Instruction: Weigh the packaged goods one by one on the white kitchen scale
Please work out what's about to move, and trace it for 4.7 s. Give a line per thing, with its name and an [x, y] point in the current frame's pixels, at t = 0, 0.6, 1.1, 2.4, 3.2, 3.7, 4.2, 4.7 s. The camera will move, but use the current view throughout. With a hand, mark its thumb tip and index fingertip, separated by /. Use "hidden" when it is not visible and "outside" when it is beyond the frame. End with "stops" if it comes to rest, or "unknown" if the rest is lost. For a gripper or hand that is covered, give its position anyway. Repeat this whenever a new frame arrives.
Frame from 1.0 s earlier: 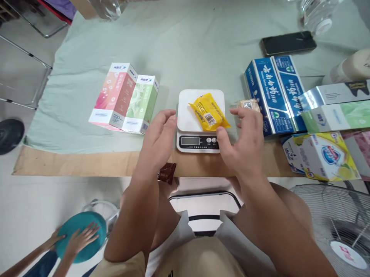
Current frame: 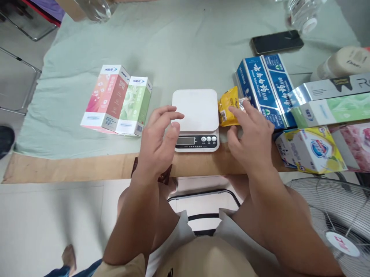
dark brown snack packet: [164, 174] [146, 176] [190, 122] [254, 105] [254, 95] stops
green toothpaste box: [135, 105] [135, 105] [135, 105] [135, 105] [145, 117] [176, 76] [265, 65] [308, 77]
left hand: [177, 120]/[186, 120] [142, 125]/[152, 130] [158, 133]/[166, 133] [186, 123]/[193, 113] [151, 143]/[141, 123] [178, 130]/[164, 102] [272, 125]/[258, 87] [297, 97]/[284, 87]
right hand: [234, 127]/[226, 110] [156, 177]/[150, 169] [191, 130]/[196, 117] [250, 111]/[251, 105] [146, 152]/[145, 136] [184, 127]/[174, 109] [284, 111]/[274, 89] [348, 104]/[343, 75]

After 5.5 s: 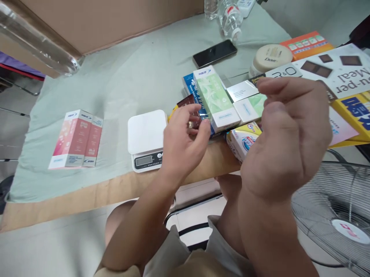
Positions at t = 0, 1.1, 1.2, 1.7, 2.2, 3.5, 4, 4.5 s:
pink toothpaste box: [67, 139] [72, 147] [68, 147] [110, 125] [152, 128] [279, 40] [294, 78] [299, 90]
left hand: [206, 120]/[205, 112] [71, 166]/[52, 162] [66, 169]/[47, 164] [55, 190]/[89, 161] [128, 146]/[132, 145] [257, 63]/[252, 62] [272, 81]/[270, 91] [221, 74]/[225, 77]
right hand: [266, 107]/[242, 87] [70, 188]/[49, 167] [69, 191]/[44, 169] [105, 161]/[106, 156] [153, 145]/[152, 137] [213, 109]/[234, 68] [276, 83]/[293, 61] [244, 104]/[255, 74]

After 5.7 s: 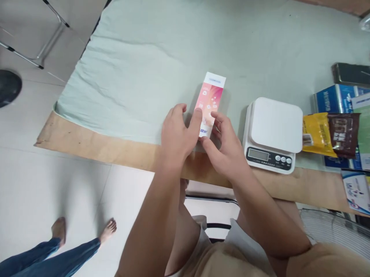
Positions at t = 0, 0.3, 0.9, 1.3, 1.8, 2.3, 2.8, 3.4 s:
pink toothpaste box: [209, 104] [215, 100] [303, 106] [311, 116] [307, 116] [310, 116] [339, 98] outside
left hand: [199, 110]/[192, 116] [212, 111]/[214, 115] [294, 138]/[291, 117] [289, 134]/[282, 124] [284, 138]/[277, 127] [291, 138]/[283, 128] [323, 140]/[311, 123] outside/[328, 117]
right hand: [202, 139]/[207, 115] [204, 139]/[206, 114] [276, 144]/[297, 119] [309, 155]/[332, 131] [313, 153]/[325, 132] [304, 155]/[316, 134] [309, 157]/[323, 133] [322, 161]/[332, 135]

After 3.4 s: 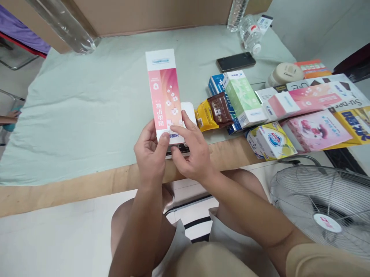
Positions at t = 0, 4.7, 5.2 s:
pink toothpaste box: [165, 96] [260, 88] [260, 88]
large yellow WATER box: [355, 124] outside outside
left hand: [171, 130]/[165, 117] outside outside
right hand: [174, 146]/[168, 128] outside unknown

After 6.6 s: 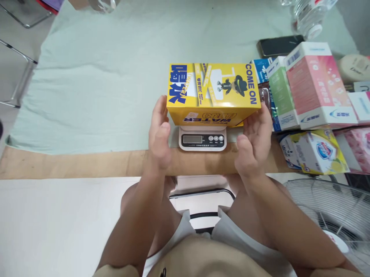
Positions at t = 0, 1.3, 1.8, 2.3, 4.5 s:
large yellow WATER box: [214, 91] outside outside [4, 144] hidden
left hand: [167, 124]/[171, 99] outside outside unknown
right hand: [236, 139]/[259, 103] outside outside outside outside

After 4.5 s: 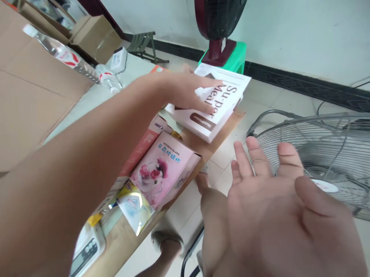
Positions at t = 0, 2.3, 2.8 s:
white Super Meal box: [214, 99] outside outside
left hand: [211, 120]/[213, 91] outside/[19, 272] outside
right hand: [291, 165]/[285, 139] outside/[38, 270] outside

